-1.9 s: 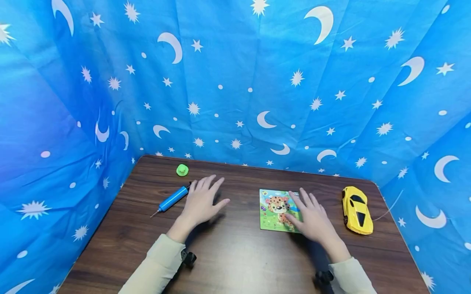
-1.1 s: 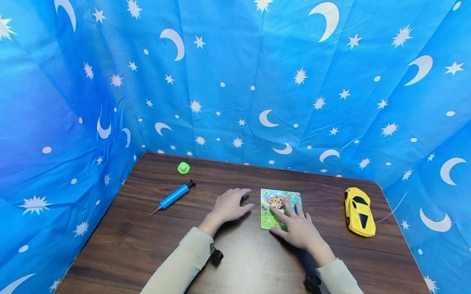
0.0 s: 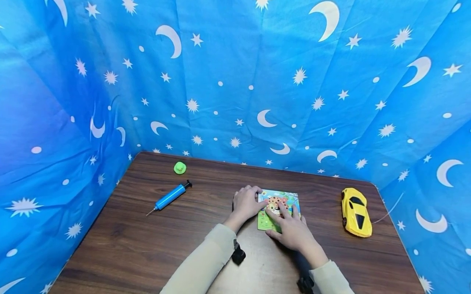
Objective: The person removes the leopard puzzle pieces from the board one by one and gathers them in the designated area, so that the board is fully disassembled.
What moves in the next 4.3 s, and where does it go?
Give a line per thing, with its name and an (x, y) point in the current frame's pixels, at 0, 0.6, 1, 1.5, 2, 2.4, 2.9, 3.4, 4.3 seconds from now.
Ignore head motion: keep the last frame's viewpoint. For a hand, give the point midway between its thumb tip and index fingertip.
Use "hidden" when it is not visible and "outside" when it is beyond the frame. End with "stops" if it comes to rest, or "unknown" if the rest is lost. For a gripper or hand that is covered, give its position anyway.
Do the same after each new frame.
blue corner puzzle piece with leopard ear: (265, 196) (265, 196) (264, 195) (262, 195) (246, 192) (224, 190) (219, 191) stops
left hand: (268, 196) (268, 196) (269, 196) (270, 194) (247, 189) (226, 186) (220, 188) (219, 188) (246, 186)

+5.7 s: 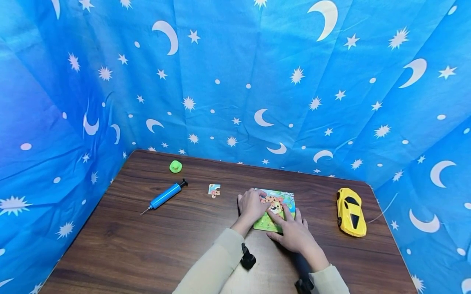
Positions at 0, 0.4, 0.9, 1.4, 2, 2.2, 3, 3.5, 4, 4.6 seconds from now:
edge puzzle piece with leopard forehead: (274, 197) (274, 196) (274, 195) (269, 196) (241, 191) (232, 190) stops
left hand: (272, 199) (272, 198) (273, 197) (267, 194) (238, 187) (230, 186) (226, 185) (228, 184) (247, 188) (273, 198)

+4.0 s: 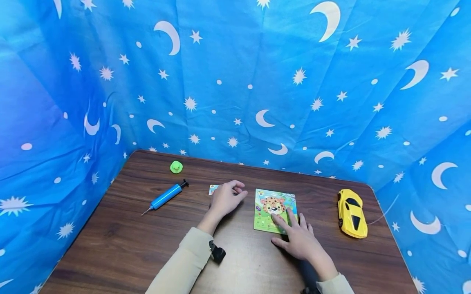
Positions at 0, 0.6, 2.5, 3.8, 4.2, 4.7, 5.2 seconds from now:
blue-green corner puzzle piece: (289, 200) (289, 200) (289, 200) (289, 199) (274, 195) (250, 192) (245, 194)
left hand: (248, 189) (274, 199) (288, 205) (286, 201) (275, 198) (252, 194) (246, 196)

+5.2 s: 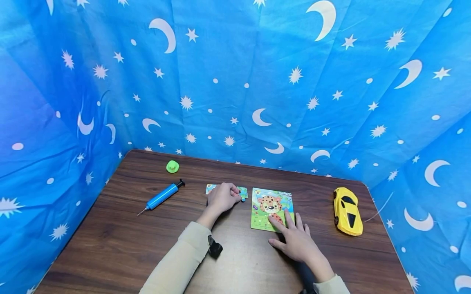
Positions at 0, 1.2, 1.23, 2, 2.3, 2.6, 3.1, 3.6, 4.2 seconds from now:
left hand: (243, 195) (258, 204) (258, 204) (263, 206) (262, 206) (263, 206) (263, 206) (263, 205) (262, 201)

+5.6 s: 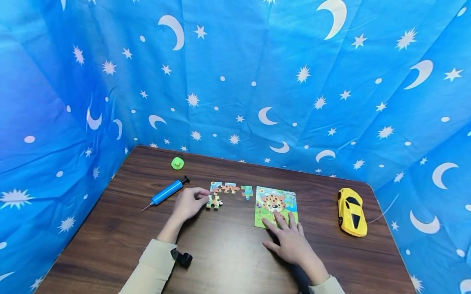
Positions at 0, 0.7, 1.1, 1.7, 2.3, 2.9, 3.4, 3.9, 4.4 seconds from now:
left hand: (214, 195) (214, 195) (214, 194) (223, 191) (256, 201) (274, 209) (274, 211) (276, 210) (276, 206)

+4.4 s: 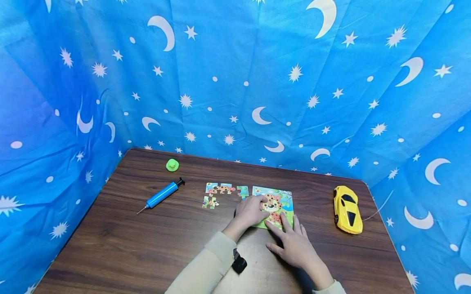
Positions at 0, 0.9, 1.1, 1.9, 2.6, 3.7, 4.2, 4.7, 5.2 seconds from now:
puzzle piece with leopard face: (272, 206) (272, 205) (272, 204) (272, 203) (255, 202) (223, 202) (224, 203) (226, 205) hidden
left hand: (272, 206) (272, 206) (272, 206) (272, 204) (255, 201) (223, 199) (222, 199) (228, 197) (256, 202)

